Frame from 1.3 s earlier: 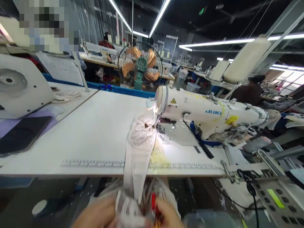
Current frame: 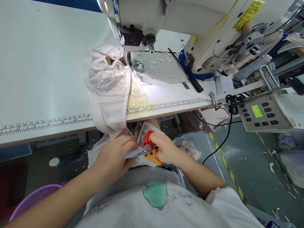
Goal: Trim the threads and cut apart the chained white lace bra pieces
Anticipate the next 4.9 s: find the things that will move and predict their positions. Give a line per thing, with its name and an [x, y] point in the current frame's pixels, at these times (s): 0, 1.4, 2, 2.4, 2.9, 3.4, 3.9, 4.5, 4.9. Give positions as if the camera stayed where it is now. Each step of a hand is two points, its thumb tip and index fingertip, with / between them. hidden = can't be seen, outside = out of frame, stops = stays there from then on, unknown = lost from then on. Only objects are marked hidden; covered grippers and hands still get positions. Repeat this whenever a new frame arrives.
scissors with red and orange handles: [146, 150] [159, 160] [167, 145] [169, 162] [162, 144] [153, 145] [126, 177] [144, 168] [161, 151]
white lace bra: [137, 160] [118, 177] [143, 170] [140, 168] [141, 167] [125, 168] [86, 187] [92, 172] [99, 166]
left hand: [134, 150]/[136, 153] [102, 161]/[106, 160] [136, 160]/[145, 147] [136, 156]/[139, 150] [136, 155]/[140, 165] [124, 151]/[126, 160] [72, 164]/[75, 165] [69, 157]/[73, 159] [67, 152]/[67, 159]
right hand: [152, 151]/[152, 150] [143, 174]/[149, 168] [148, 158]/[156, 153] [146, 155]/[153, 159] [142, 154]/[151, 151] [134, 159]/[140, 152] [125, 178]/[124, 181] [149, 163]/[146, 167] [157, 154]/[157, 154]

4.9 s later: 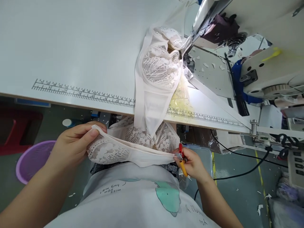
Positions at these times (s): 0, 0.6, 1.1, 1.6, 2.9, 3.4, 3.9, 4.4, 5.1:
scissors with red and orange handles: [181, 158] [203, 165] [232, 156] [214, 102] stops
white lace bra: [124, 152] [127, 159] [138, 154] [120, 124] [128, 188] [127, 194] [124, 168] [129, 154] [148, 167]
right hand: [176, 160]/[178, 161] [188, 162]/[190, 159] [210, 153]/[212, 152] [216, 110]/[218, 109] [156, 210]/[165, 210] [158, 216]/[171, 218] [134, 161]/[142, 160] [148, 165]/[149, 167] [155, 168]/[157, 172]

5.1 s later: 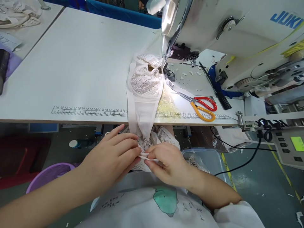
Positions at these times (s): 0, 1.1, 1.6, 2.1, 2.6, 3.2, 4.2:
white lace bra: [142, 161] [132, 178] [124, 189] [129, 176] [147, 176] [156, 175] [127, 158]
left hand: [139, 156]/[141, 155] [101, 165]/[111, 176] [123, 164]/[120, 163] [132, 156]/[123, 163] [145, 148]/[150, 154] [156, 151]/[156, 159] [117, 140]/[116, 141]
right hand: [147, 161]/[149, 164] [154, 178]/[155, 179] [156, 187]/[158, 185] [162, 182]/[158, 183] [158, 182]/[158, 174] [160, 153]/[163, 156] [145, 163]/[145, 161]

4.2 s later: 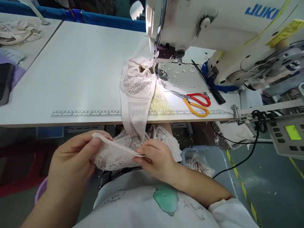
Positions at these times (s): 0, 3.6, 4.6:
white lace bra: [115, 154] [116, 112] [98, 118]
left hand: [105, 137]/[104, 138] [100, 71]/[98, 70] [77, 78]/[79, 87]
right hand: [134, 158]/[135, 157] [171, 96]/[167, 94] [118, 120]/[124, 117]

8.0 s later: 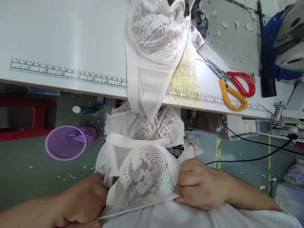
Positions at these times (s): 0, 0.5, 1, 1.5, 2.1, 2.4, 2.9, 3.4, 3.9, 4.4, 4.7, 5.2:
white lace bra: [142, 174] [140, 177] [125, 143] [124, 139] [119, 163] [121, 158] [144, 161] [145, 158] [126, 173] [121, 184] [123, 188] [121, 211]
right hand: [175, 200]/[188, 201] [174, 207]/[187, 207] [153, 175]/[160, 169] [124, 163]/[132, 152] [156, 143]/[155, 148] [160, 145]/[160, 154] [163, 158]/[164, 169] [147, 161]/[143, 153] [160, 167]/[158, 168] [163, 177]/[153, 179] [168, 182]/[157, 187] [172, 192]/[163, 198]

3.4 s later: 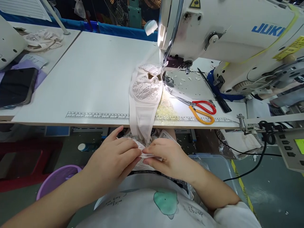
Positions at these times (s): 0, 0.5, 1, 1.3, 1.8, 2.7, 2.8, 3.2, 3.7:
white lace bra: [143, 160] [130, 165] [128, 170] [129, 172] [128, 182] [136, 178] [136, 178] [132, 177] [145, 173]
left hand: [138, 155]/[139, 159] [101, 156]/[118, 157] [104, 162]/[102, 164] [109, 162]/[111, 157] [113, 169]/[118, 168] [118, 159]/[121, 164] [120, 156]/[119, 164] [114, 153]/[116, 161] [137, 151]/[140, 152]
right hand: [144, 161]/[141, 156] [151, 161]/[151, 164] [155, 170]/[147, 170] [157, 171]/[150, 173] [160, 177]/[153, 178] [161, 177]/[156, 178] [161, 178]/[156, 178] [156, 173]/[152, 175] [158, 171]/[159, 171]

